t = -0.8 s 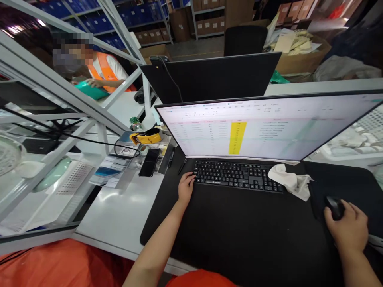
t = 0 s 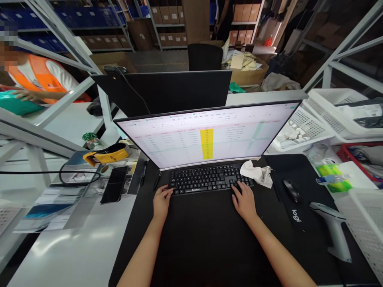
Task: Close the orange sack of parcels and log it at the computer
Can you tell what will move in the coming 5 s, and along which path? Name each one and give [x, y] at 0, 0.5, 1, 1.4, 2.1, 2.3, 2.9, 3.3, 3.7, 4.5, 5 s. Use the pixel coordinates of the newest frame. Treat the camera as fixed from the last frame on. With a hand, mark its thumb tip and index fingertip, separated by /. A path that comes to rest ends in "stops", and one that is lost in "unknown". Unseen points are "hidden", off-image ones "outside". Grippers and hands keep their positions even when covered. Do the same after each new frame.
left hand: [171, 190]/[173, 188] [171, 190]/[173, 188] [171, 190]/[173, 188] [171, 190]/[173, 189] [171, 193]/[175, 189] [179, 197]/[180, 188] [193, 188]/[185, 183] [190, 192]/[184, 183] stops
right hand: [234, 194]/[232, 186] [235, 193]/[234, 185] [235, 193]/[233, 185] [235, 194]/[232, 186] [235, 194]/[235, 186] [235, 194]/[236, 186] [236, 193]/[235, 186] [276, 190]/[283, 184] [284, 188]/[290, 181] stops

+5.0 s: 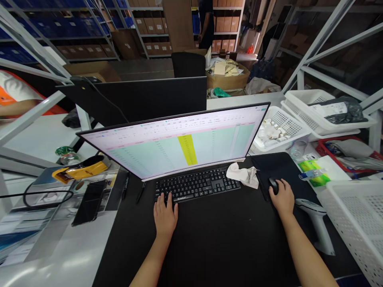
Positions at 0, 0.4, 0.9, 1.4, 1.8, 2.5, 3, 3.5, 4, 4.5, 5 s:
right hand: [271, 187]/[276, 179] [272, 187]/[276, 179] [271, 186]/[277, 180] [273, 188]/[276, 181] [274, 189]/[276, 182] [273, 188]/[275, 182] [274, 189]/[275, 183] [273, 189]/[275, 183] [273, 189]/[275, 183] [242, 196]/[240, 188] [228, 195]/[226, 187]

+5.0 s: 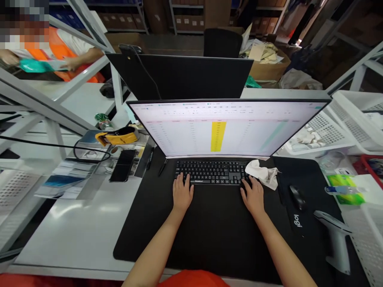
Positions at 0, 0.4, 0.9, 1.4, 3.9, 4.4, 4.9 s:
left hand: [191, 184]/[187, 175] [172, 182]/[174, 177] [174, 179]/[176, 177] [174, 178]/[175, 177] [176, 183]/[177, 176] [182, 184]/[179, 177] [175, 184]/[176, 177]
right hand: [242, 188]/[242, 180] [240, 193]/[240, 185] [238, 192]/[239, 184] [235, 186]/[235, 179] [289, 196]/[296, 187] unknown

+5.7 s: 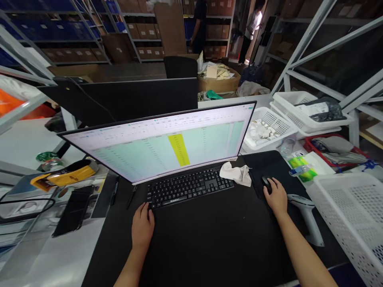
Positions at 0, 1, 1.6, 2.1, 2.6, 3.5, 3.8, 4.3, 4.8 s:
right hand: [266, 186]/[268, 179] [268, 189]/[268, 182] [267, 189]/[268, 182] [267, 188]/[267, 182] [265, 185]/[266, 179] [265, 186]/[266, 179] [265, 187]/[266, 180] [264, 188]/[270, 180] [222, 188]/[221, 183]

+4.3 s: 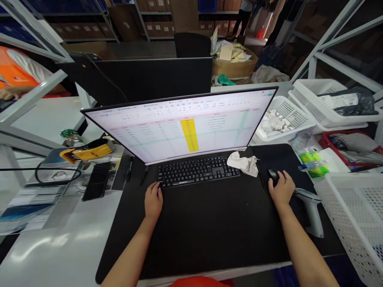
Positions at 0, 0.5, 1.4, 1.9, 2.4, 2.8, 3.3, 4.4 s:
left hand: [159, 188]/[160, 182] [158, 187]/[160, 183] [155, 187]/[160, 184] [157, 185]/[160, 182] [158, 185]/[160, 181] [159, 184]/[161, 182] [158, 183]/[161, 181] [179, 184]/[172, 177]
right hand: [269, 179]/[277, 173] [227, 176]/[226, 171] [233, 182]/[235, 175] [251, 195]/[252, 188] [223, 189]/[223, 181] [222, 186]/[222, 179] stops

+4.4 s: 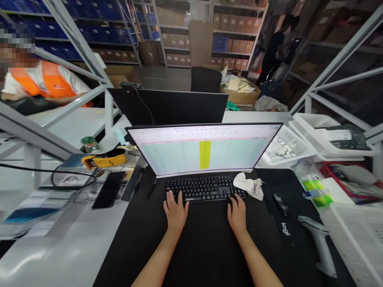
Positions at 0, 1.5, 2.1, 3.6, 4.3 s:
left hand: [186, 201]/[180, 193] [159, 219]/[148, 215] stops
right hand: [229, 204]/[229, 198] [274, 201]/[278, 196] [277, 203]/[282, 198] [274, 200]/[277, 195] [275, 201]/[277, 193]

